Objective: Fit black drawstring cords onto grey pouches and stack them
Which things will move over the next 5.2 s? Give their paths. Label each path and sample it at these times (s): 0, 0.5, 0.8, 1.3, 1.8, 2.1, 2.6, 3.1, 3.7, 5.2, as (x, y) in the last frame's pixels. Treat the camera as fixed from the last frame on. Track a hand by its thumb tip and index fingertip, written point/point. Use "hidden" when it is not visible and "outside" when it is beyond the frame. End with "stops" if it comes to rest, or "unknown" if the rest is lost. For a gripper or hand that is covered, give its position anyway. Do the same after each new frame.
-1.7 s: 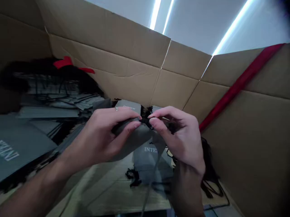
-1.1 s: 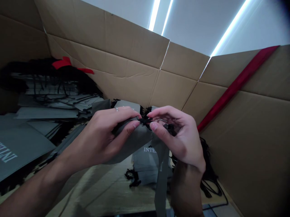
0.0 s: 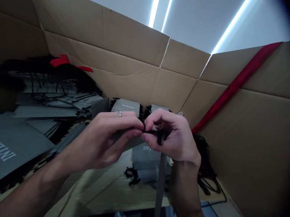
grey drawstring pouch: (131, 139) (130, 155) (127, 157) (125, 167) (126, 176) (128, 161) (131, 150) (132, 140) (134, 145) (132, 157)
grey drawstring pouch: (161, 180) (169, 174) (164, 183) (168, 183) (174, 186) (175, 178) (160, 175) (159, 178) (164, 177) (164, 184)
left hand: (141, 134)/(142, 137) (135, 123)/(138, 128) (139, 127)/(137, 133) (143, 134)/(137, 144) (140, 131)/(131, 144) (140, 123)/(134, 134) (140, 129)/(143, 125) (140, 128)/(139, 131) (139, 126)/(140, 125) (139, 132)/(135, 143)
right hand: (141, 140)/(146, 132) (145, 133)/(147, 121) (134, 142)/(140, 122) (136, 148)/(142, 132) (142, 142)/(143, 125) (145, 127)/(148, 116) (138, 130)/(144, 122) (137, 128)/(144, 123) (138, 130)/(144, 117) (130, 149)/(143, 124)

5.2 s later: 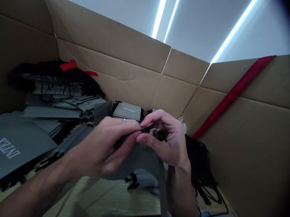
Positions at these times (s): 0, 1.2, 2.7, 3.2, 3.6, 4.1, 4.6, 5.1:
grey drawstring pouch: (134, 158) (138, 154) (136, 162) (136, 169) (133, 173) (135, 175) (138, 168) (141, 167)
grey drawstring pouch: (162, 184) (164, 179) (162, 173) hidden hidden hidden (161, 171) (178, 182)
left hand: (141, 135)/(137, 145) (140, 126)/(139, 134) (146, 123)/(147, 128) (147, 125)/(146, 127) (150, 126)/(147, 126) (145, 129)/(146, 130) (147, 134)/(143, 143) (144, 127)/(142, 135)
right hand: (133, 150)/(145, 127) (145, 122)/(149, 120) (143, 124)/(149, 121) (148, 118)/(148, 124) (149, 118)/(150, 123) (138, 133)/(143, 123) (140, 136)/(147, 131) (145, 126)/(146, 120)

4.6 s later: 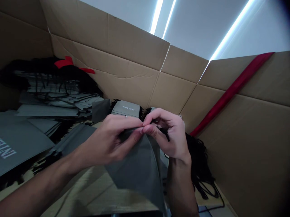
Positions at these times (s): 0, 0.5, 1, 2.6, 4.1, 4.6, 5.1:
grey drawstring pouch: (135, 166) (139, 165) (136, 131) (148, 119) (89, 142) (82, 145) hidden
grey drawstring pouch: (159, 169) (177, 180) (169, 163) (164, 151) (112, 167) (91, 177) (91, 177)
bundle of grey drawstring pouches: (76, 139) (76, 139) (76, 139) (76, 139) (76, 139) outside (18, 161)
left hand: (144, 131)/(140, 141) (142, 125)/(140, 133) (132, 104)/(130, 106) (132, 123)/(123, 123) (85, 134)/(82, 130) unknown
right hand: (138, 134)/(144, 129) (142, 123)/(144, 118) (157, 120)/(159, 125) (166, 113)/(165, 114) (96, 142)/(99, 137) (81, 142)/(86, 143) (86, 135)/(87, 134)

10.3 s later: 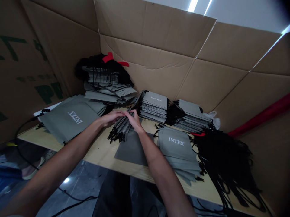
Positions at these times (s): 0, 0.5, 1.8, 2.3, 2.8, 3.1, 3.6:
bundle of grey drawstring pouches: (122, 124) (123, 123) (112, 119) (112, 121) (111, 122) (107, 124) (106, 124)
right hand: (126, 111)/(128, 111) (127, 111)/(130, 110) (126, 120)/(130, 117) (120, 126)/(123, 122) (123, 125)/(125, 122) stops

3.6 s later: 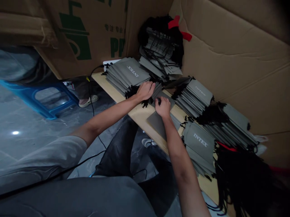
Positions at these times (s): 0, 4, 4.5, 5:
bundle of grey drawstring pouches: (154, 92) (175, 90) (155, 91) (155, 90)
grey drawstring pouch: hidden (189, 118) (213, 148) (216, 145)
right hand: (155, 100)/(158, 98) (162, 103)/(163, 103) (222, 136)/(219, 140) (193, 115)/(192, 118)

